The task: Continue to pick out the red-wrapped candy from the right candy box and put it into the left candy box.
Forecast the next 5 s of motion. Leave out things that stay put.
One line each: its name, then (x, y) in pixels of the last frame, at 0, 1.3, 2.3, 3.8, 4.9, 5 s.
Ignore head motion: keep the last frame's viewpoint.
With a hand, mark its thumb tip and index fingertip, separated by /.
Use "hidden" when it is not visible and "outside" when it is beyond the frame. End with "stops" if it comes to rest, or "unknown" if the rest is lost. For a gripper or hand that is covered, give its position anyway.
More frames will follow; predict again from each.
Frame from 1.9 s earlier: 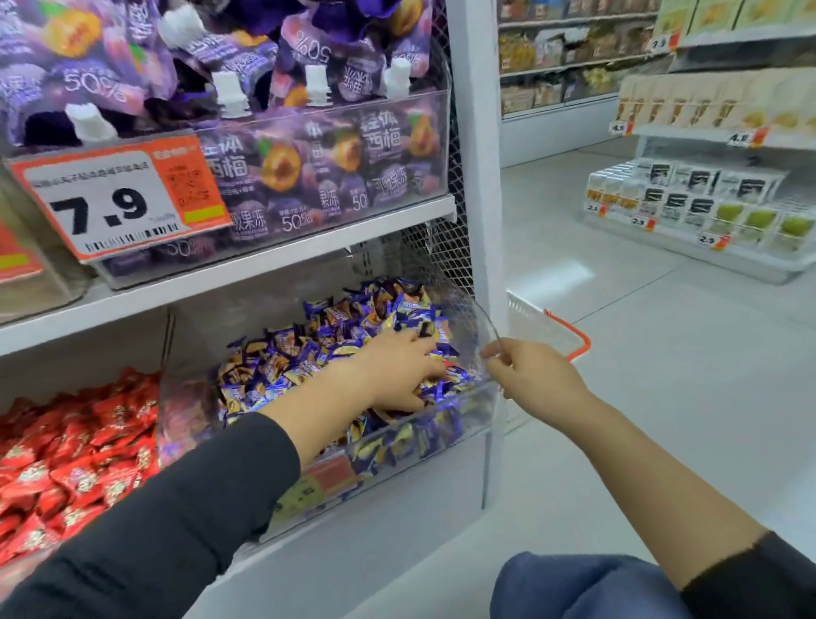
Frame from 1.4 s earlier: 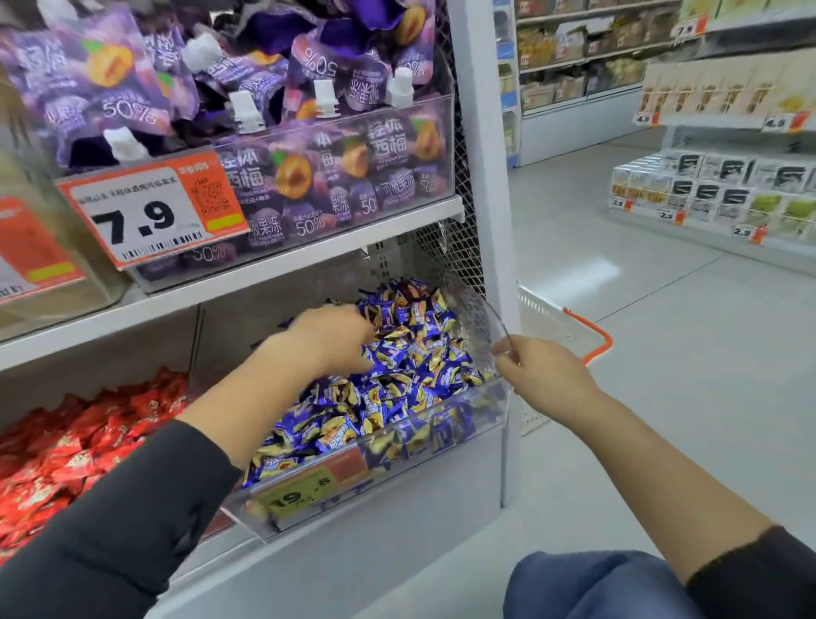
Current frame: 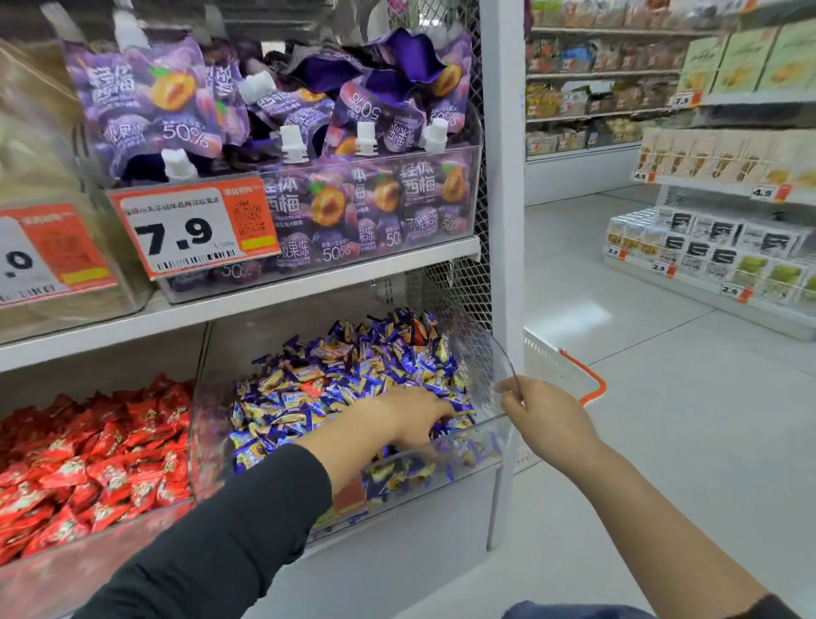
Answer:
clear plastic box of blue-wrapped candy: (357, 402) (339, 417) stops
small bunch of red-wrapped candies: (310, 388) (310, 388) (310, 388) (310, 388) (310, 409) (309, 397)
left hand: (447, 462)/(446, 415) (310, 415)/(292, 374) (297, 424)/(298, 383) (322, 430)/(333, 420) (289, 402)/(301, 398) (288, 390)/(299, 386)
right hand: (506, 388)/(501, 393) (379, 423)/(359, 405) (420, 353)/(390, 339) (365, 429)/(351, 410) (406, 408)/(408, 397) (397, 395)/(395, 382)

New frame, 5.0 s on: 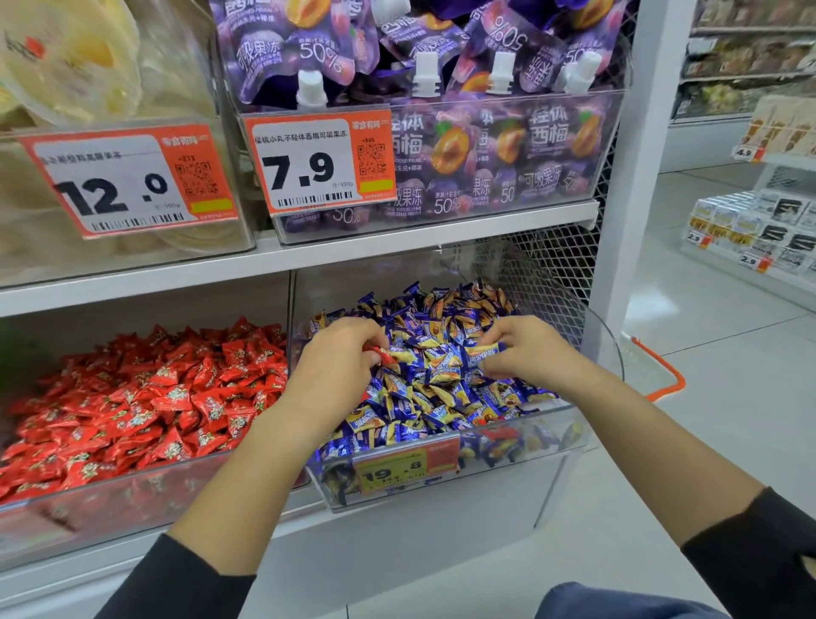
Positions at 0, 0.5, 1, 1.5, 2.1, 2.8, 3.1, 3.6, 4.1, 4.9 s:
small bunch of red-wrapped candies: (381, 356) (380, 343) (352, 338) (322, 333) (369, 336) (393, 327) (489, 383) (415, 380) (404, 347) (406, 347)
small bunch of red-wrapped candies: (419, 404) (419, 404) (370, 397) (337, 405) (503, 356) (521, 385) (522, 362) (482, 386) (496, 367) (471, 389)
left hand: (375, 347)/(387, 344) (372, 324)/(379, 326) (347, 312)/(331, 331) (347, 320)/(338, 330) (346, 328)/(340, 320) (391, 321)/(368, 316) (489, 384)/(480, 371) (414, 380)/(409, 367) (413, 346)/(408, 325) (410, 341)/(408, 349)
right hand: (481, 364)/(480, 351) (461, 348)/(453, 318) (352, 412)/(342, 388) (328, 411)/(342, 405) (473, 378)/(481, 376) (513, 408)/(537, 392) (503, 375)/(521, 379) (466, 399)/(460, 383) (475, 375)/(491, 381) (447, 419)/(461, 417)

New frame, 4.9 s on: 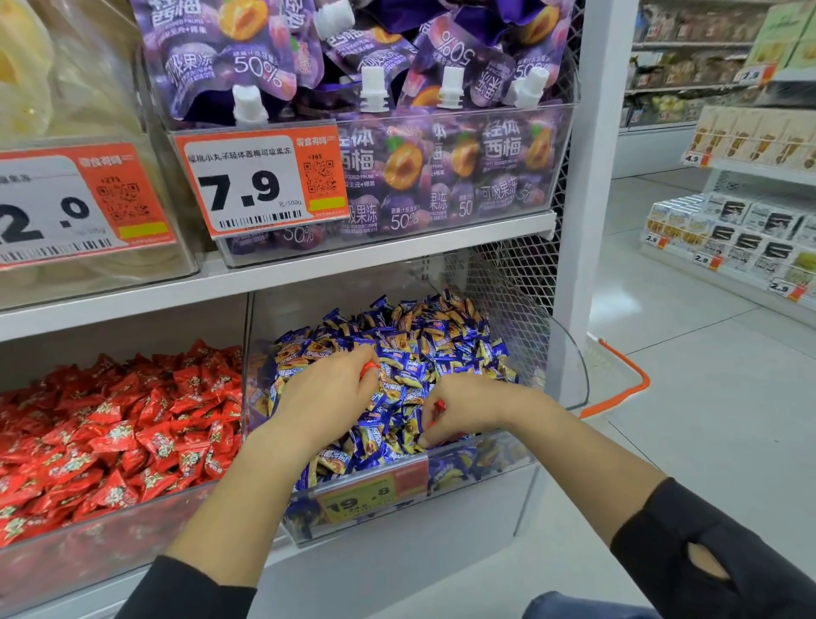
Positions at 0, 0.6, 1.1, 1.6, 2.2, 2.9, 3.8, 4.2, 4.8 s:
small bunch of red-wrapped candies: (370, 368) (394, 399) (358, 362) (388, 388) (417, 423) (166, 378) hidden hidden hidden
small bunch of red-wrapped candies: (439, 407) (431, 422) (445, 371) (432, 406) (461, 405) (270, 360) hidden hidden hidden
left hand: (375, 359)/(374, 367) (421, 401)/(395, 403) (389, 352)/(375, 361) (407, 389)/(407, 403) (412, 443)/(406, 419) (190, 361)/(166, 380) (215, 434)/(211, 380) (149, 399)/(131, 364) (269, 387)/(237, 338)
right hand: (417, 437)/(431, 435) (423, 444)/(432, 434) (423, 378)/(431, 384) (422, 427)/(421, 423) (458, 421)/(452, 414) (224, 361)/(235, 372) (221, 392)/(228, 339) (218, 389)/(229, 341) (362, 396)/(360, 371)

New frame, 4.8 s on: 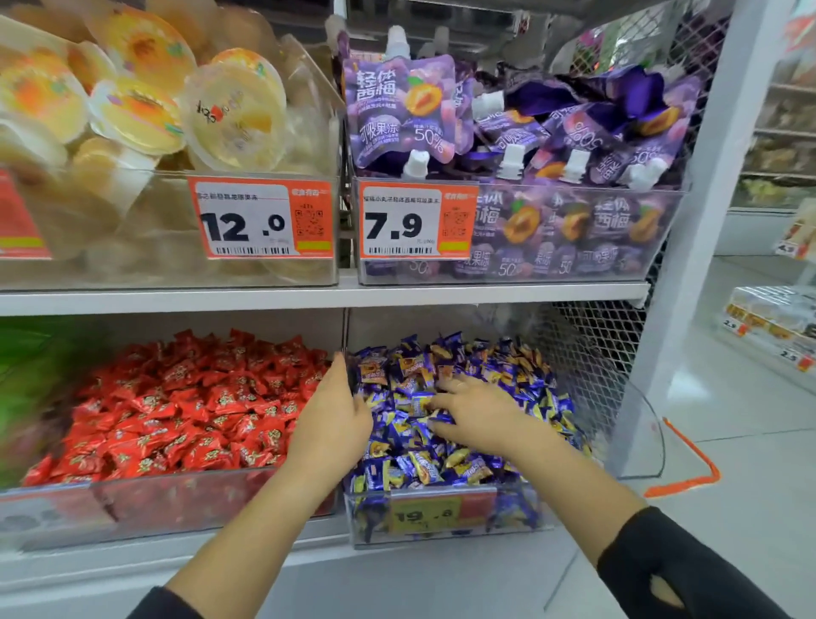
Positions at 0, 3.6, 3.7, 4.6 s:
red-wrapped candy: hidden hidden (468, 452) (476, 433)

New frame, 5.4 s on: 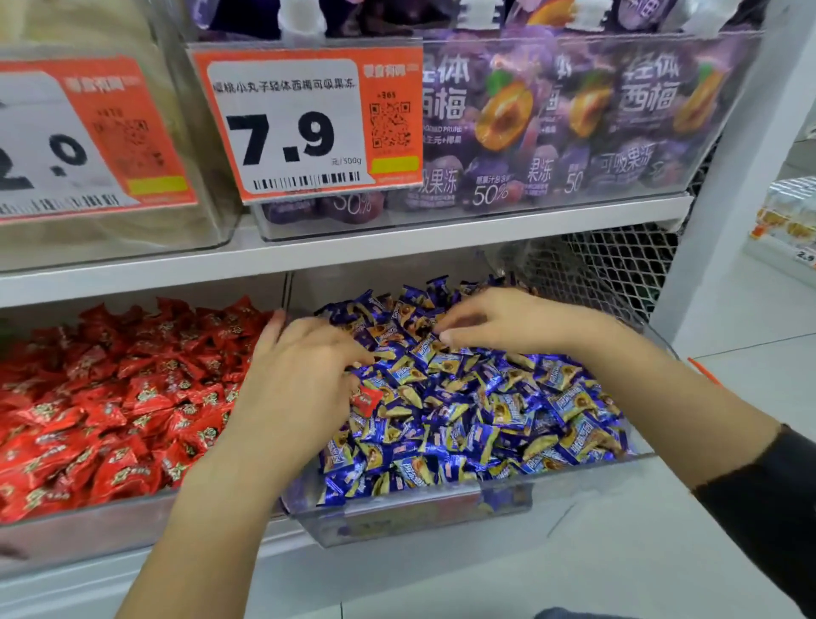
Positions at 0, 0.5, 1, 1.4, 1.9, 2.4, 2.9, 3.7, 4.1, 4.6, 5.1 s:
clear plastic box of blue-wrapped candy: (465, 402) (455, 405) (454, 403) (451, 402) (456, 405) (453, 403) (448, 402) (443, 400) (448, 404) (419, 426) (419, 426)
red-wrapped candy: (366, 400) (366, 400) (366, 400) (366, 400) (366, 400) (366, 400) (366, 400) (366, 400) (343, 468) (211, 373) hidden
left hand: (344, 391)/(363, 367) (321, 344)/(310, 293) (313, 346)/(316, 300) (310, 349)/(319, 305) (311, 351)/(319, 309) (312, 351)/(320, 311) (308, 355)/(319, 307) (312, 356)/(317, 305) (301, 348)/(304, 305) (227, 360)/(241, 341) (269, 349)/(266, 329)
right hand: (437, 338)/(428, 335) (382, 377)/(380, 357) (314, 349)/(306, 337) (383, 382)/(382, 378) (446, 316)/(462, 306) (445, 338)/(432, 323) (391, 307)/(383, 300) (384, 334)/(379, 327) (337, 471)/(314, 445) (230, 379)/(209, 361) (470, 308)/(474, 302)

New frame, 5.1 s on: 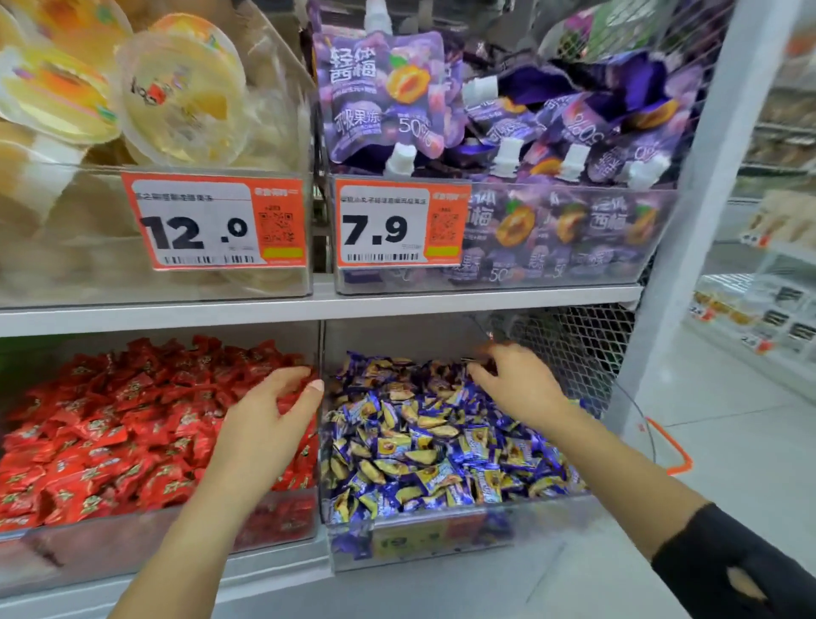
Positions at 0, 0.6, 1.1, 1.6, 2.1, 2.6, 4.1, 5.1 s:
red-wrapped candy: hidden hidden hidden hidden (396, 346) (396, 346) (396, 346) (387, 372)
left hand: (318, 381)/(311, 366) (361, 381)/(330, 350) (359, 381)/(340, 352) (355, 375)/(330, 336) (352, 377)/(335, 338) (346, 378)/(336, 342) (342, 381)/(327, 339) (326, 374)/(305, 343)
right hand: (475, 361)/(477, 357) (422, 412)/(414, 392) (482, 359)/(487, 367) (426, 333)/(428, 340) (496, 349)/(502, 360) (432, 325)/(437, 334) (426, 366)/(418, 374) (378, 378)/(370, 379)

